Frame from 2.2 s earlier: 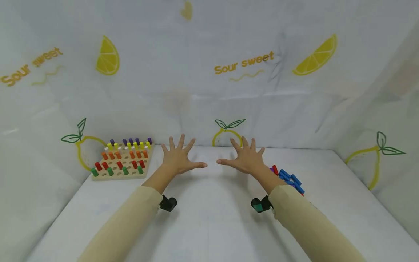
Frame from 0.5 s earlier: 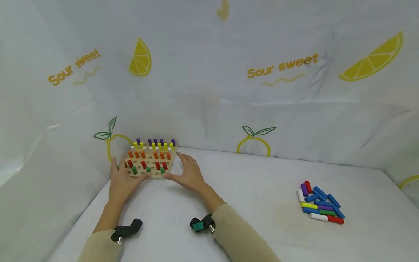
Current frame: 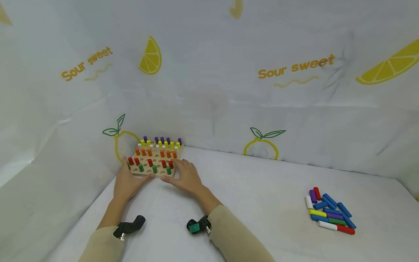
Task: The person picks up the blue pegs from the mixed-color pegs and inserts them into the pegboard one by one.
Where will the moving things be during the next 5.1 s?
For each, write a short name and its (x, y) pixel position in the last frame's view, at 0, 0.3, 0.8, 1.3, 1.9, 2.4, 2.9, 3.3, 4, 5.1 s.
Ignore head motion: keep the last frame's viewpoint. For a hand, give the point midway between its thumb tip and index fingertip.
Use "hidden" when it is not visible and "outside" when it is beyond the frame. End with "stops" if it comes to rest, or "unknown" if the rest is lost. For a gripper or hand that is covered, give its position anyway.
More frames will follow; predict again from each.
wooden pegboard with colored pegs: (156, 159) (157, 159) (164, 161) (178, 165) (200, 169) (218, 173) (238, 175) (254, 177) stops
left hand: (142, 166) (145, 166) (152, 168) (165, 171) (185, 178) (202, 181) (224, 184) (240, 185) (239, 185) (233, 188)
right hand: (172, 168) (172, 171) (180, 175) (193, 183) (218, 184) (240, 188) (263, 192) (280, 193) stops

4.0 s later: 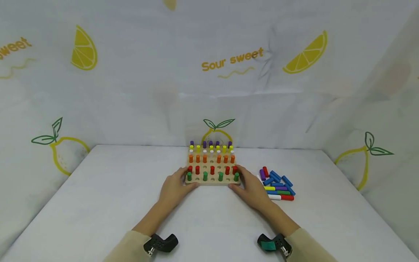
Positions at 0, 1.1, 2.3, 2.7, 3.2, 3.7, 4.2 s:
right hand: (236, 176) (237, 176) (292, 156) (295, 164) (290, 175) (289, 178) (288, 179)

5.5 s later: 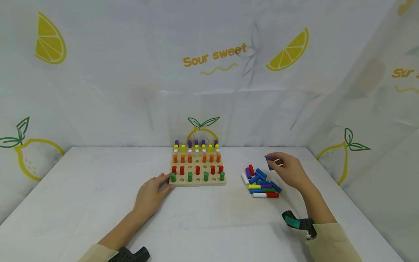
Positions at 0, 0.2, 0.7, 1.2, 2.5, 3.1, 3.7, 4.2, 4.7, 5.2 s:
blue peg: (269, 164) (267, 162) (250, 155) (234, 142) (222, 153) (220, 161) stops
right hand: (273, 161) (271, 159) (255, 152) (237, 139) (226, 150) (223, 158) (223, 160) (223, 160) (224, 164) (228, 163)

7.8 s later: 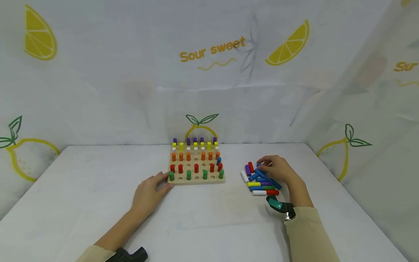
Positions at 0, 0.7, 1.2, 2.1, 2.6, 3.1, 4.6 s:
blue peg: (261, 170) (258, 162) (247, 155) (227, 152) (217, 153) (213, 156) (211, 162)
right hand: (263, 167) (261, 159) (250, 152) (230, 148) (220, 149) (216, 152) (215, 161)

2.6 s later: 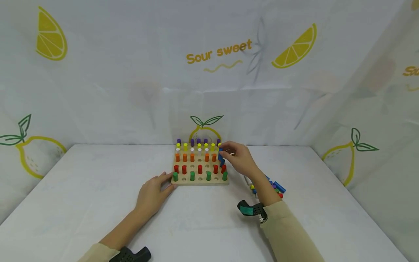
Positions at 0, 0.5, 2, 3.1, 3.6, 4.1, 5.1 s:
blue peg: (221, 154) (217, 157) (215, 163) stops
right hand: (224, 150) (220, 153) (219, 163) (237, 153) (250, 150) (261, 152) (269, 162)

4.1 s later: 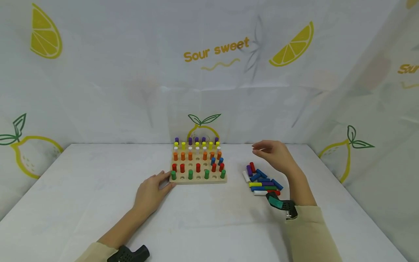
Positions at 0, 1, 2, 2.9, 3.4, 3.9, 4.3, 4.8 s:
blue peg: (262, 174) (262, 174) (261, 173) (261, 169) (258, 164) (255, 154) (250, 150) (237, 149)
right hand: (259, 150) (267, 160) (263, 170) (264, 168) (261, 162) (258, 152) (254, 149) (239, 147)

